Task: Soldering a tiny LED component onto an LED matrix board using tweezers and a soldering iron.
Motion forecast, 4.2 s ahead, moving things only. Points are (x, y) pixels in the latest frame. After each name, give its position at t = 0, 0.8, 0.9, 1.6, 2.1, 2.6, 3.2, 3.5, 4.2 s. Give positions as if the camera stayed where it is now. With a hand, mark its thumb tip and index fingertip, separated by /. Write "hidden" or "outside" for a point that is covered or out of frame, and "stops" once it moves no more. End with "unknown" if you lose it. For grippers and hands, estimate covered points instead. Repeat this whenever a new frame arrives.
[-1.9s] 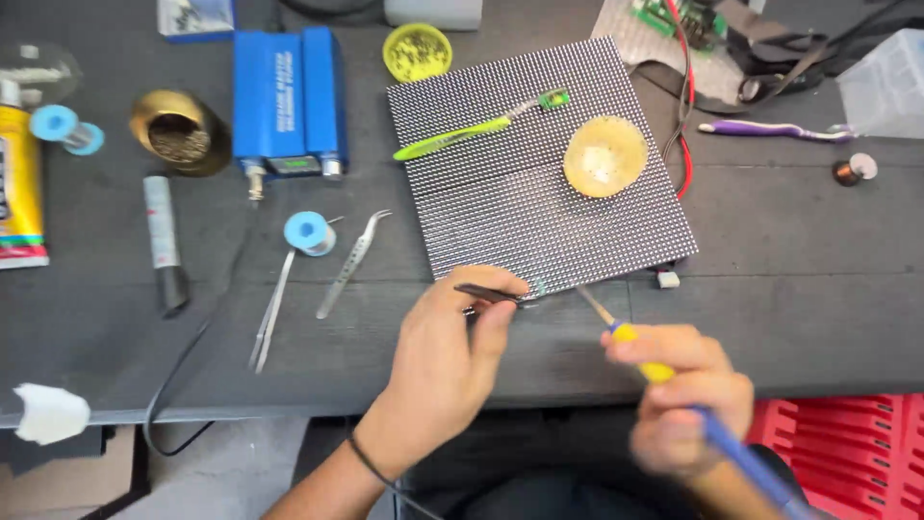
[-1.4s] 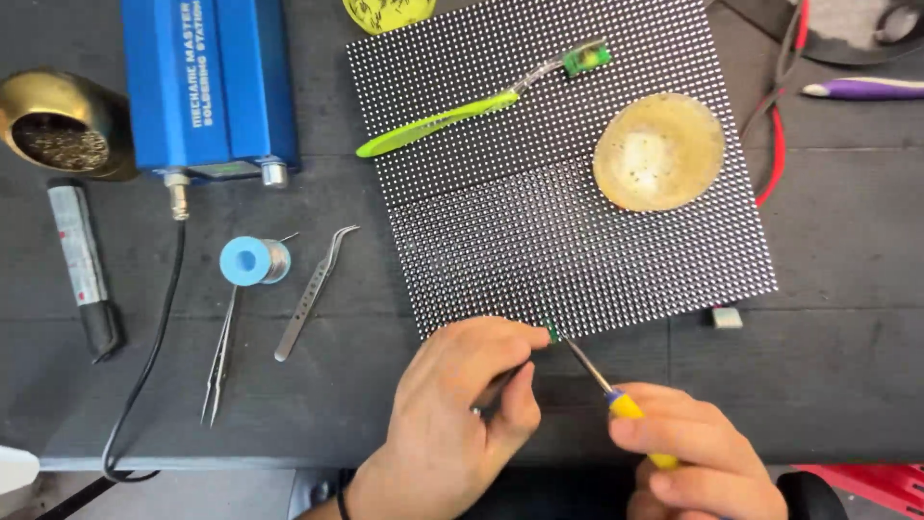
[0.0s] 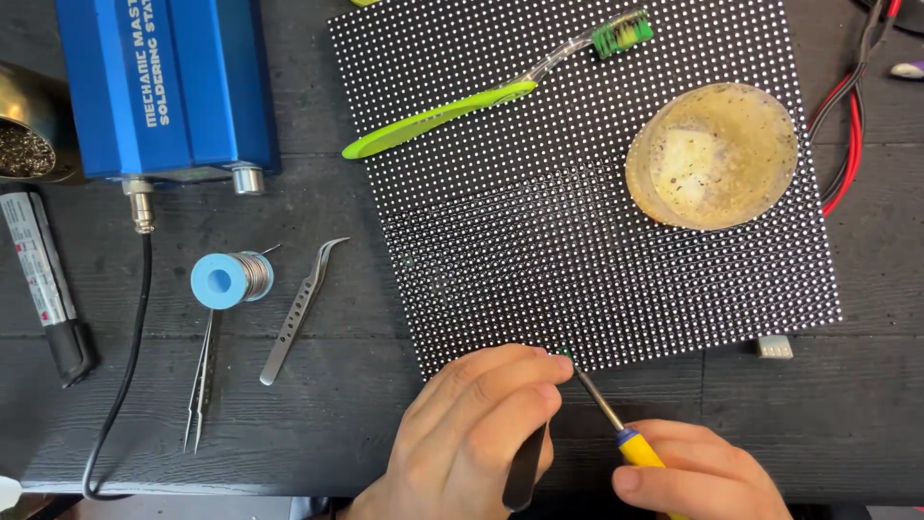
yellow and blue soldering iron: (642, 455) (640, 451) (641, 451) (639, 452) (639, 450) (644, 456) outside outside outside
black tweezers: (534, 438) (531, 436) (532, 436) (532, 436) (533, 435) (534, 440) outside (47, 462) outside
light blue spool of solder wire: (231, 279) (231, 279) (231, 279) (231, 279) (231, 279) (231, 279) (231, 279) (227, 287) (519, 418)
left hand: (542, 433)/(548, 395) (539, 428)/(546, 392) (541, 429)/(547, 393) (542, 425)/(546, 398) (540, 434)/(545, 394) (538, 420)/(548, 399) outside (107, 446)/(53, 410) outside
right hand: outside/(629, 478) (649, 518)/(627, 476) (650, 517)/(628, 475) (644, 513)/(628, 476) (645, 514)/(626, 475) outside/(630, 479) outside outside outside

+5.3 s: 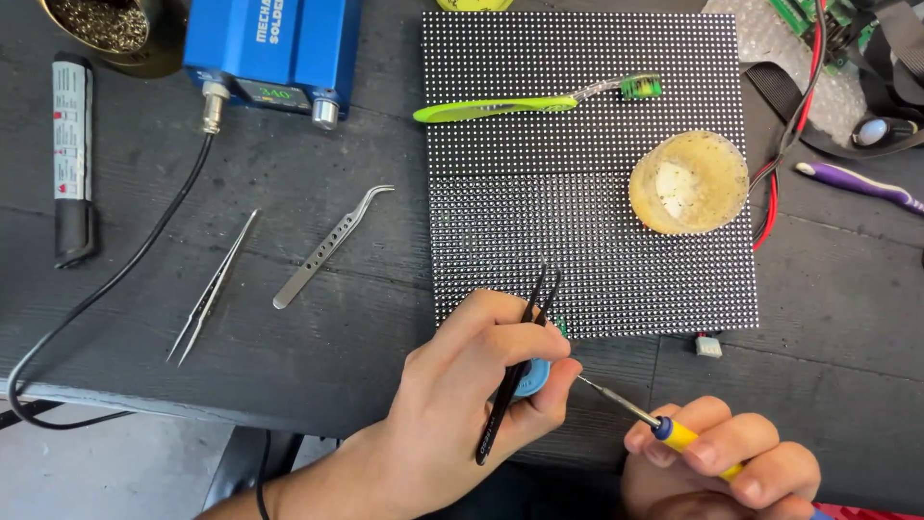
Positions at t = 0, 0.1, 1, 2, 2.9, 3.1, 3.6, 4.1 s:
yellow and blue soldering iron: (686, 441) (684, 440) (683, 440) (684, 442) (672, 432) (674, 412) (655, 389) (643, 395)
black tweezers: (517, 365) (516, 366) (513, 366) (511, 367) (287, 205) (513, 370) (545, 310) (548, 291)
light blue spool of solder wire: (531, 374) (533, 374) (532, 375) (530, 378) (302, 217) (291, 217) stops
left hand: (569, 368)/(559, 343) (569, 368)/(559, 343) (565, 368)/(556, 343) (564, 368)/(551, 348) (359, 221)/(327, 184) (535, 339)/(548, 300) (585, 328)/(560, 293) (578, 298)/(585, 265)
right hand: (808, 508)/(740, 496) (805, 510)/(738, 494) (804, 505)/(735, 496) (808, 508)/(736, 498) outside/(705, 486) (746, 502)/(704, 471) (707, 471)/(688, 453) (667, 458)/(644, 439)

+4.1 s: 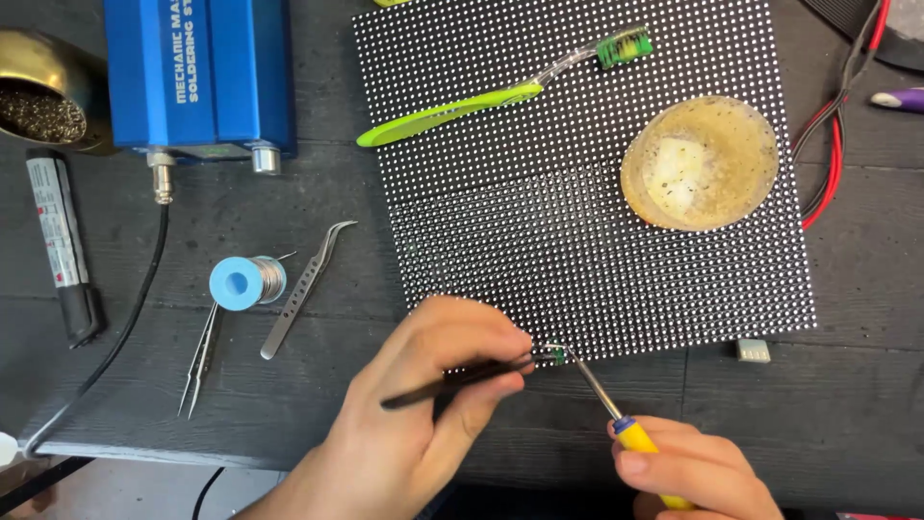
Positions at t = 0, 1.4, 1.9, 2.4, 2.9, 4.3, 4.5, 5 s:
yellow and blue soldering iron: (640, 445) (619, 440) (617, 439) (619, 436) (622, 434) (618, 439) stops
black tweezers: (468, 377) (518, 403) stops
left hand: (509, 378)/(511, 341) (516, 383)/(540, 365) stops
right hand: outside/(640, 500) (626, 494)/(608, 466) (619, 490)/(603, 465) (625, 488)/(606, 462) (635, 495)/(607, 465) (623, 490)/(605, 467) stops

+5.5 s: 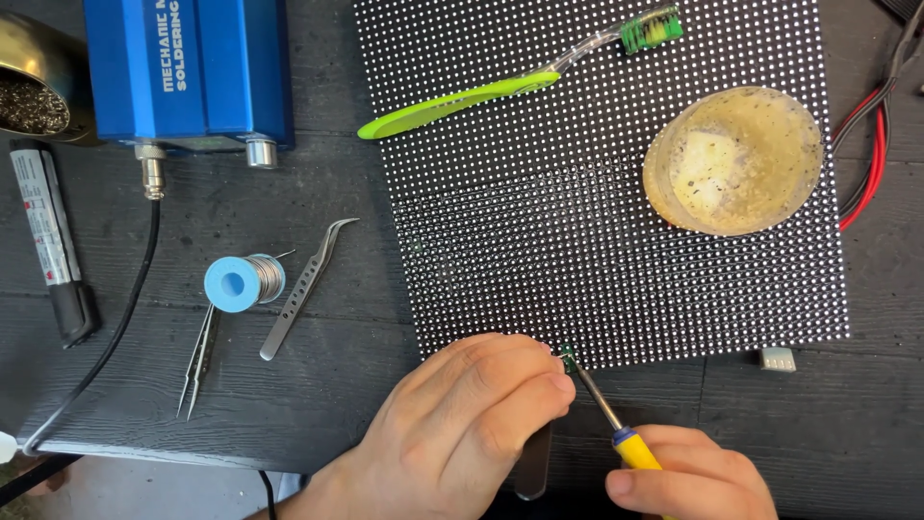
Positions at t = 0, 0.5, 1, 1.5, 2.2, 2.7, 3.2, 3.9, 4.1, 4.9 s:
right hand: (642, 509)/(621, 482) (639, 509)/(616, 481) (639, 508)/(617, 484) (638, 507)/(615, 482) (632, 507)/(614, 483) (632, 510)/(615, 487) (636, 511)/(615, 485) (634, 509)/(614, 484) (634, 511)/(613, 483) outside/(599, 484)

